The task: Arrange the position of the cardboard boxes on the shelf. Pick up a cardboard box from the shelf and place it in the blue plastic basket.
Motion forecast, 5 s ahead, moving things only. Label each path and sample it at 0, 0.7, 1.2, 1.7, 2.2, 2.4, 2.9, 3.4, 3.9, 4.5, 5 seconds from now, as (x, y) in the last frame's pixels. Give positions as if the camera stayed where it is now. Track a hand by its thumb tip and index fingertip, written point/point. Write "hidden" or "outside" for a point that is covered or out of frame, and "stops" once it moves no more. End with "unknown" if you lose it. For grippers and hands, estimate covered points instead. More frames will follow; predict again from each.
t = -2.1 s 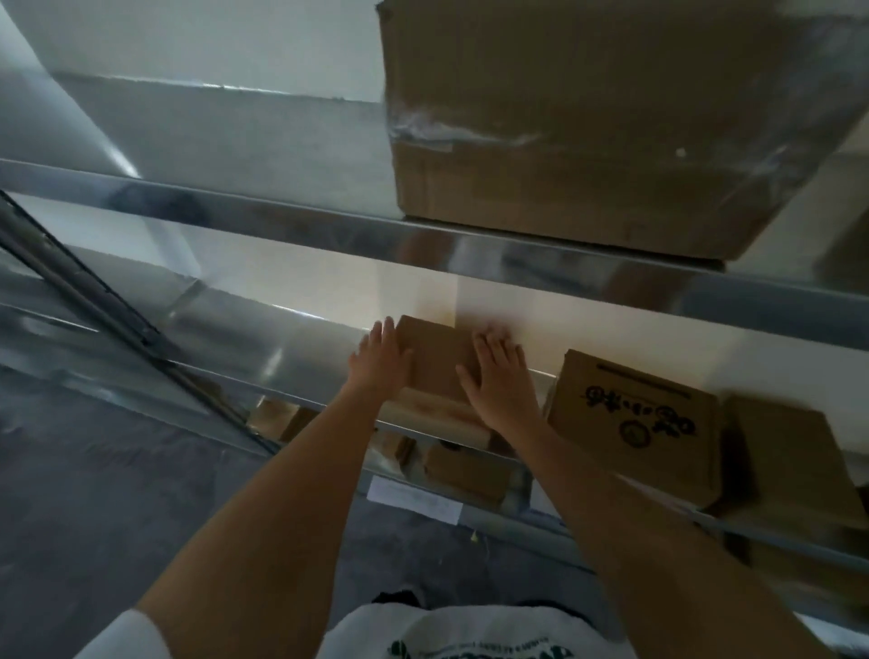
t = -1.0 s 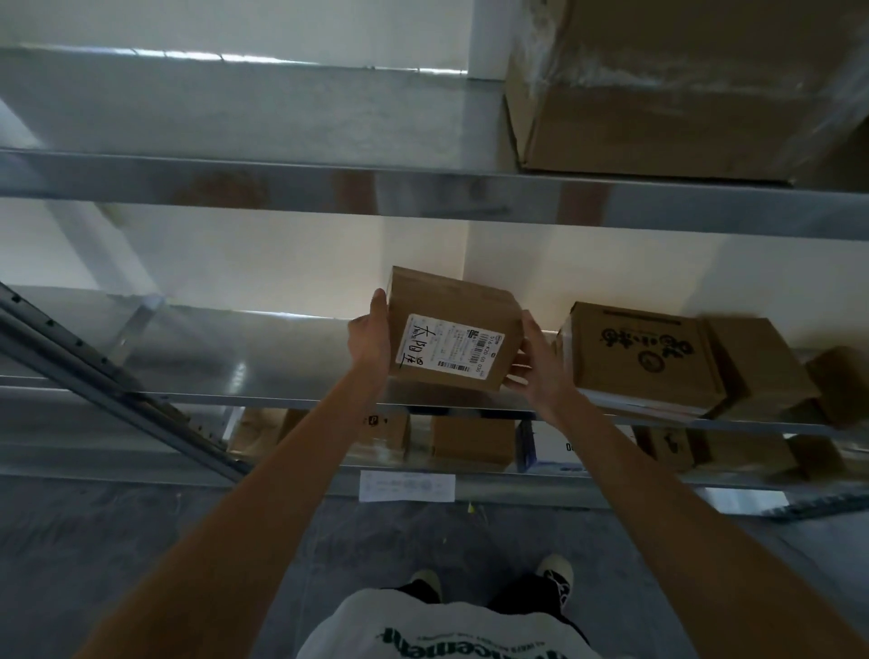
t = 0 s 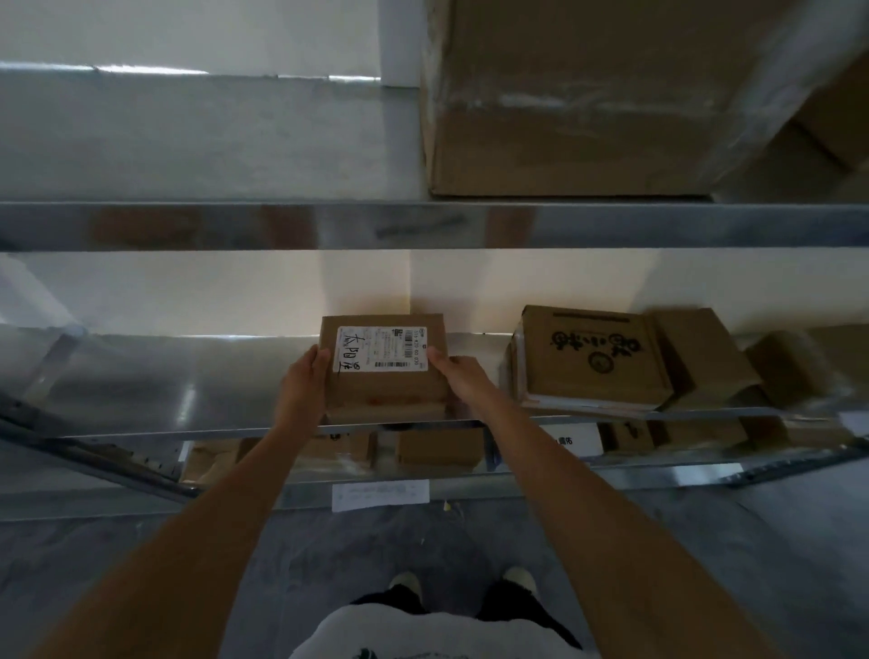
printed cardboard box with 超期 note: (592, 357) (591, 357) (613, 345) (588, 344) (599, 359) (597, 340) (584, 352) (596, 378) (810, 402) outside outside
left hand: (327, 350)/(334, 354) (554, 333)/(540, 335) (529, 303)/(542, 312) (533, 323)/(517, 349) (547, 368)/(561, 371) (538, 359)/(562, 355) (525, 342)/(536, 337) (536, 363)/(546, 354) (731, 373)/(722, 367) outside outside
right hand: (425, 346)/(429, 367) (631, 350)/(652, 350) (705, 314)/(667, 328) (659, 309)/(635, 301) (640, 303)/(648, 305) (650, 302)/(623, 295) (633, 330)/(610, 320) (646, 364)/(622, 351) (866, 399)/(821, 376) outside outside

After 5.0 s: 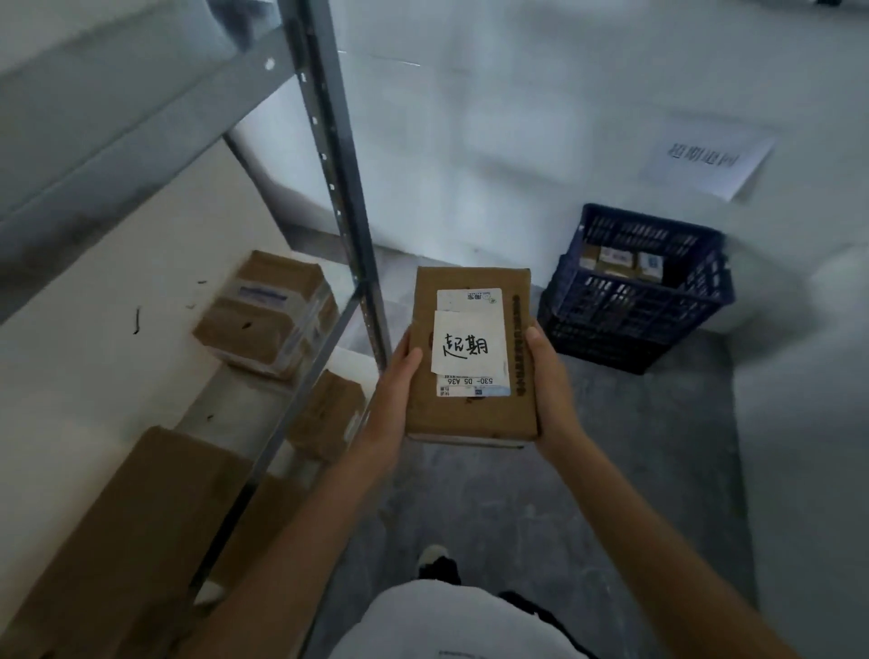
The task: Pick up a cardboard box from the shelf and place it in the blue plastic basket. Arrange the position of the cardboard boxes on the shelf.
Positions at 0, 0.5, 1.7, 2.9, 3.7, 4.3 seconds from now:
printed cardboard box with 超期 note: (472, 355) (612, 238) (633, 201) (608, 227) (647, 156) hidden
left hand: (421, 348)/(429, 330) (569, 239)/(561, 232) (604, 209)/(599, 205) (594, 246)/(589, 224) (573, 115)/(556, 95) (492, 128)/(451, 111)
right hand: (525, 327)/(517, 314) (646, 255)/(627, 262) (650, 214)/(639, 217) (616, 241)/(613, 247) (585, 100)/(578, 85) (491, 110)/(461, 74)

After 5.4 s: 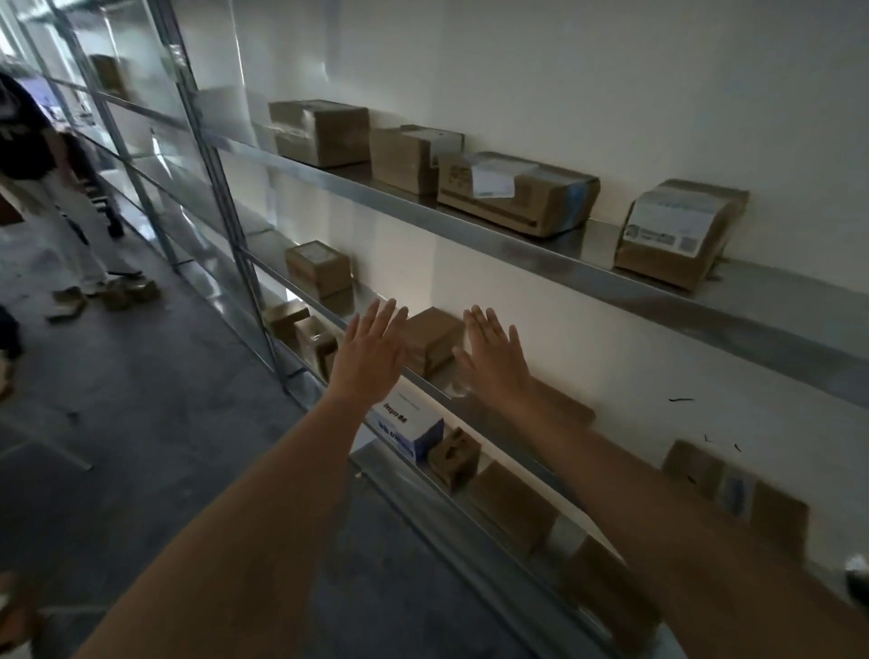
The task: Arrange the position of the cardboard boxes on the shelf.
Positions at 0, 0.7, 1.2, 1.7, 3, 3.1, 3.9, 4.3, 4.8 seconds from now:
small narrow cardboard box marked 7786: (432, 338) (432, 338) (432, 340) (416, 316) (410, 327) stops
long cardboard box with barcode label: (557, 409) (557, 409) (557, 409) (557, 409) (557, 409) (557, 409) (517, 401) (506, 385) (498, 384)
left hand: (408, 340)/(402, 305) (389, 298)/(387, 279) (410, 323)/(403, 320) (373, 283)/(393, 301) (388, 311)/(388, 307) (389, 295)/(387, 285) (465, 349)/(475, 359) (452, 330)/(462, 357) (467, 343)/(464, 364)
right hand: (455, 344)/(467, 310) (433, 315)/(452, 301) (419, 328)/(459, 324) (432, 304)/(423, 318) (418, 316)/(415, 331) (423, 313)/(433, 323) (578, 415)/(586, 436) (578, 398)/(565, 405) (562, 400)/(541, 405)

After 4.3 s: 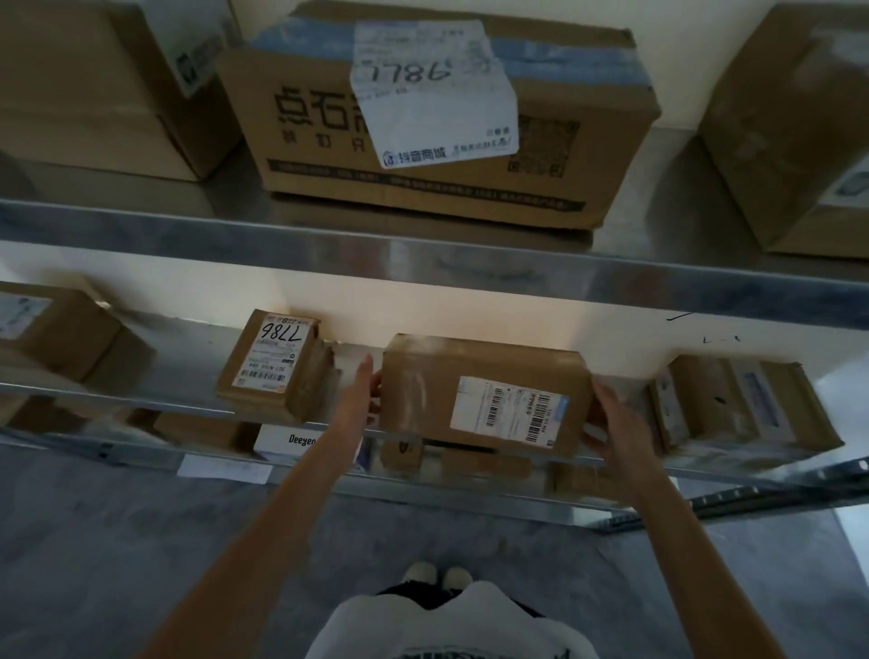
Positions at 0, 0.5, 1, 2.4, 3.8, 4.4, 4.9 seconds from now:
long cardboard box with barcode label: (485, 397) (464, 392) (461, 397) (434, 383) stops
cardboard box with blue-printed tape: (741, 408) (741, 408) (741, 408) (767, 433) (714, 413) (715, 412) (724, 423)
left hand: (370, 359)/(397, 380) (392, 357)/(398, 382) (388, 364)/(402, 385) (674, 401)/(703, 410) (670, 404)/(657, 400) (667, 401)/(654, 400) (695, 387)/(665, 349)
right hand: (589, 379)/(572, 391) (553, 376)/(528, 391) (551, 381)/(526, 398) (846, 416)/(808, 427) (768, 423)/(750, 422) (763, 422)/(746, 419) (746, 406)/(761, 360)

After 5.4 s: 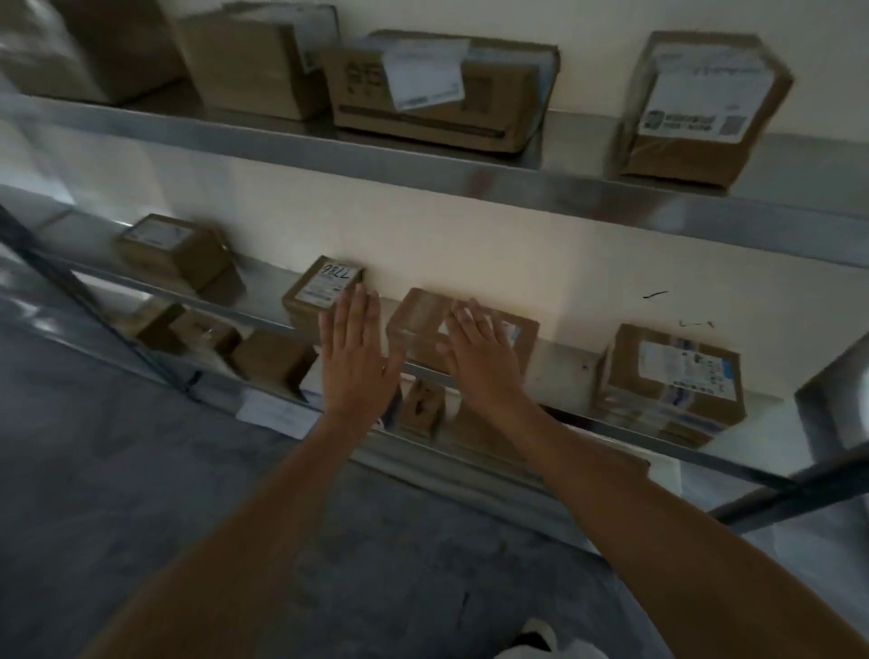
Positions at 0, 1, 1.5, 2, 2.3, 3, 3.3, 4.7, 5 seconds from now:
left hand: (397, 337)/(369, 295) (68, 349)/(17, 318) outside outside (5, 298)/outside (81, 314)/(90, 300) (120, 322)/(121, 312) (121, 323)/(132, 307) (130, 317)/(140, 301)
right hand: (441, 342)/(450, 308) (119, 341)/(117, 301) (18, 325)/(23, 288) (34, 302)/(47, 278) (35, 301)/(57, 283) (101, 339)/(130, 330) (133, 329)/(159, 329) (142, 324)/(164, 310) (145, 321)/(162, 310)

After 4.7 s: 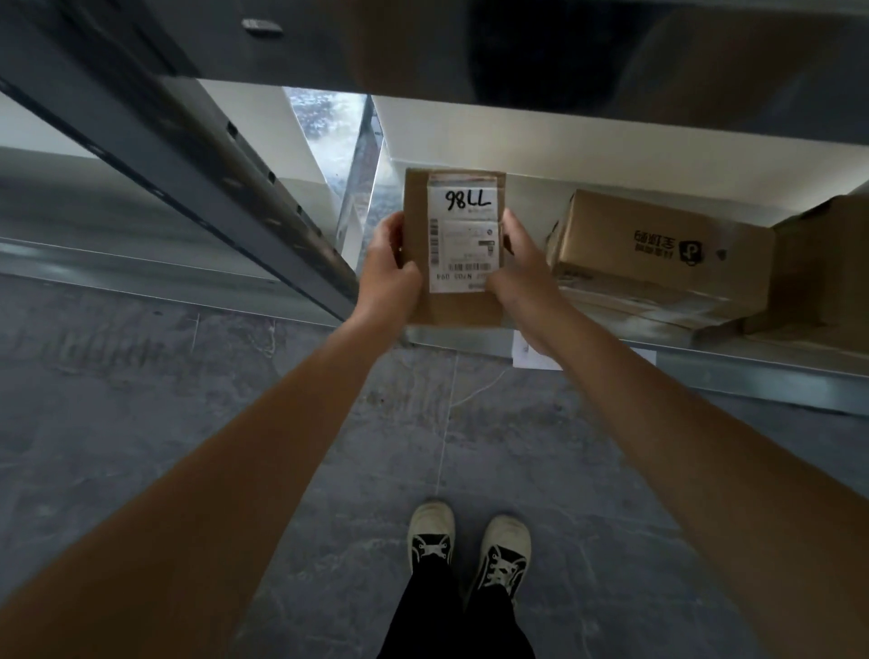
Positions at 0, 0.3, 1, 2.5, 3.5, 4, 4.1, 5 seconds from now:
small dented cardboard box marked 7786: (455, 247) (443, 232) (439, 235) (439, 235) (439, 235) (439, 235) (439, 235) hidden
oblong cardboard box with logo and numbered label: (661, 261) (661, 261) (646, 290) (604, 263) (583, 266) stops
wide cardboard box with handwritten shipping label: (821, 272) (821, 272) (821, 272) (821, 272) outside outside outside (788, 299)
left hand: (414, 275)/(406, 216) (408, 245)/(403, 189) (547, 243)/(571, 253) (539, 258)/(532, 240) outside outside outside (840, 317)/(824, 280)
right hand: (477, 265)/(500, 205) (472, 253)/(486, 207) (792, 273)/(740, 290) (704, 279)/(702, 268) outside outside outside outside

